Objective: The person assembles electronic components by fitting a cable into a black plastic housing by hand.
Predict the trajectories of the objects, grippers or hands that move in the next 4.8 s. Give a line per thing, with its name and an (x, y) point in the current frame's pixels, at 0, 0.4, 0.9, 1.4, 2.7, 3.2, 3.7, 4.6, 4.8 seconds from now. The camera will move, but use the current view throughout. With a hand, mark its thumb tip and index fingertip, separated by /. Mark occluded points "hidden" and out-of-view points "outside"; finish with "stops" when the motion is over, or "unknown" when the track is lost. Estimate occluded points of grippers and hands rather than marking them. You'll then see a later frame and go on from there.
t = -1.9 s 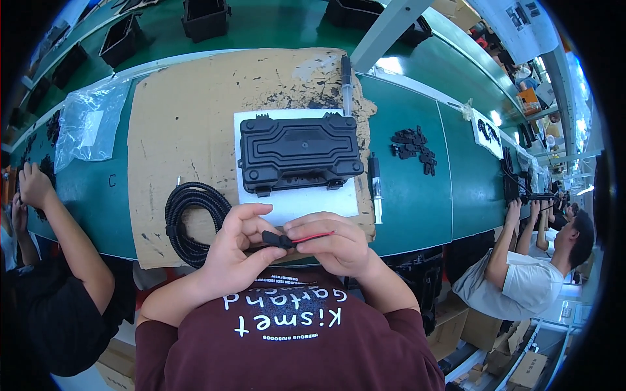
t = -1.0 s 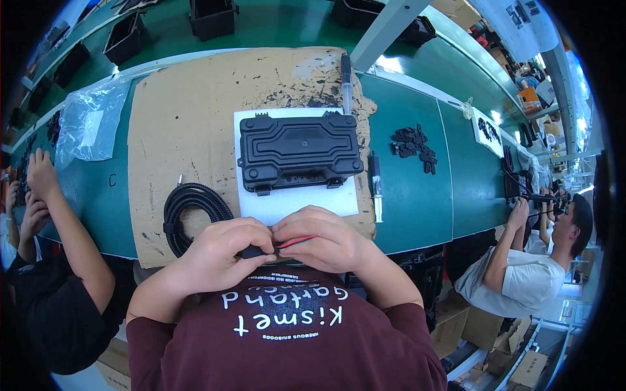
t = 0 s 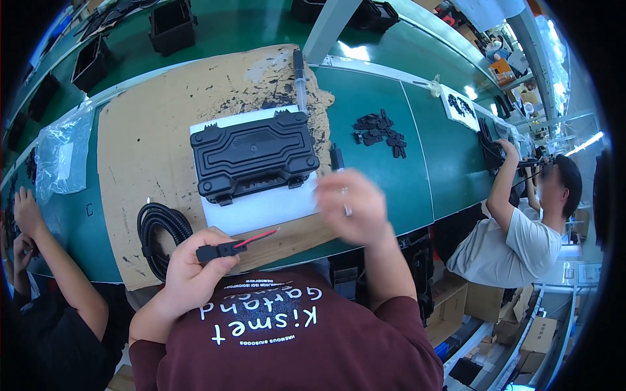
coiled black cable with connector: (166, 238) (169, 239) (168, 240) (170, 240) (154, 239) (155, 239) (154, 240) (158, 239) (159, 241)
glue syringe with white plunger: (339, 171) (339, 171) (339, 171) (348, 179) (278, 287) (282, 287) (288, 286) (336, 159) (330, 159)
left hand: (233, 261)/(232, 254) (239, 260)/(237, 247) (240, 262)/(238, 249) (244, 259)/(242, 247) (232, 256)/(227, 237) (229, 258)/(229, 240) (220, 267)/(230, 258) (233, 254)/(239, 243) (232, 251)/(239, 231)
right hand: (326, 198)/(321, 192) (373, 134)/(373, 127) (358, 222)/(341, 173) (353, 220)/(342, 185) (352, 346)/(306, 315) (357, 347)/(306, 315) (386, 330)/(317, 306) (334, 181)/(334, 146) (328, 211)/(329, 181)

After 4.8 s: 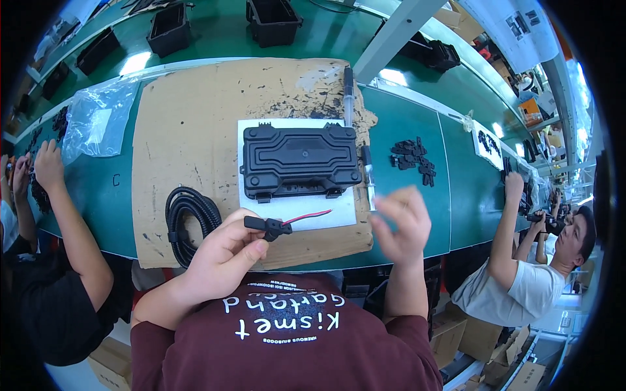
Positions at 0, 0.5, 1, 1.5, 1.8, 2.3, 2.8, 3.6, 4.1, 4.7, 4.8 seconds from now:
coiled black cable with connector: (193, 224) (209, 233) (225, 249) (250, 253) (247, 265) (301, 287) (342, 283) (335, 269) (321, 251) stops
left hand: (264, 247)/(275, 228) (277, 264)/(282, 209) (242, 230)/(246, 193) (247, 250)/(243, 179) (238, 264)/(241, 216) (274, 278)/(271, 223) (310, 284)/(318, 246) (299, 259)/(307, 230) (266, 201)/(253, 129) (269, 186)/(252, 112) (268, 189)/(255, 110)
right hand: (360, 223)/(368, 195) (299, 262)/(284, 237) (310, 257)/(299, 244) (323, 242)/(322, 235) (321, 245)/(323, 240) (345, 227)/(347, 217) (340, 206)/(339, 195) (339, 198)/(344, 190) (339, 202)/(339, 192) (335, 199)/(346, 186) (333, 199)/(343, 188)

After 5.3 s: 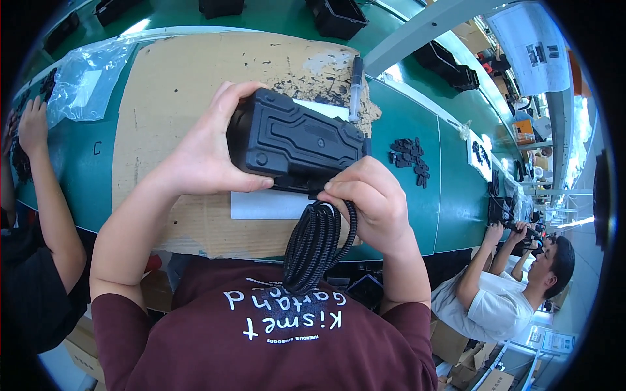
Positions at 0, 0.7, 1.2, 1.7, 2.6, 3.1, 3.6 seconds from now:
coiled black cable with connector: (315, 246) (307, 248) (304, 244) (287, 242) (385, 233) (433, 219) (438, 196)
black plastic housing with ribbed base: (298, 142) (289, 148) (287, 147) (276, 152) (429, 165) (461, 191) (465, 193)
left hand: (265, 178)/(260, 85) (255, 188)/(247, 99) (256, 185)/(252, 96) (249, 187)/(241, 107) (385, 256)/(388, 232) (443, 213)/(434, 217) (521, 265)/(509, 267)
right hand: (325, 199)/(335, 191) (311, 201)/(318, 193) (314, 196)/(309, 181) (295, 198)/(292, 181) (436, 205)/(441, 199) (462, 198)/(461, 192) (466, 184)/(465, 172)

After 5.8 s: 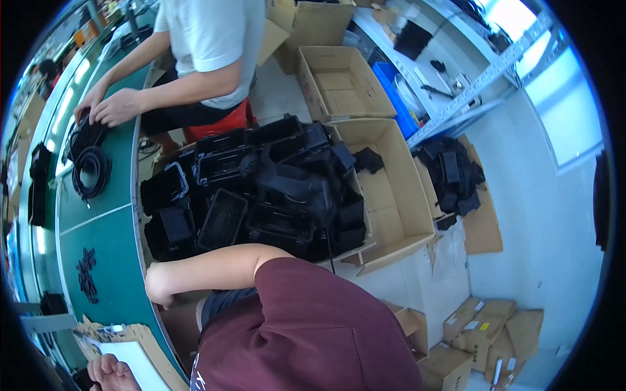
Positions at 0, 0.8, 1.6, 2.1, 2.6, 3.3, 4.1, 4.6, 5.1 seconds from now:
open black plastic housing: (59, 323) (59, 323) (59, 323) (51, 293) (59, 343) (98, 380) hidden (120, 183) (379, 173)
open black plastic housing: (75, 378) (75, 378) (75, 378) (75, 378) (75, 378) (75, 378) (64, 368) (175, 142) (397, 146)
left hand: outside/(93, 386) outside outside outside outside outside outside outside outside
right hand: (167, 308)/(163, 296) (188, 304)/(166, 294) (99, 308)/(96, 309) (61, 290)/(57, 286) (62, 338)/(54, 329) (97, 375)/(90, 371) (81, 379)/(73, 376) (184, 185)/(178, 174) (385, 160)/(389, 165)

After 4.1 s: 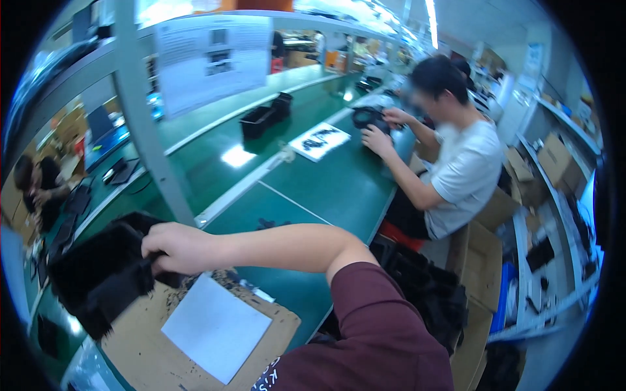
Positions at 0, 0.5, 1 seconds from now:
open black plastic housing: (98, 279) (397, 234) (469, 337)
open black plastic housing: (147, 244) (434, 243) (491, 324)
left hand: outside (143, 340)/(133, 334) (161, 313)/(151, 303)
right hand: (155, 274)/(148, 261) (419, 269)/(423, 261) (478, 331)/(477, 336)

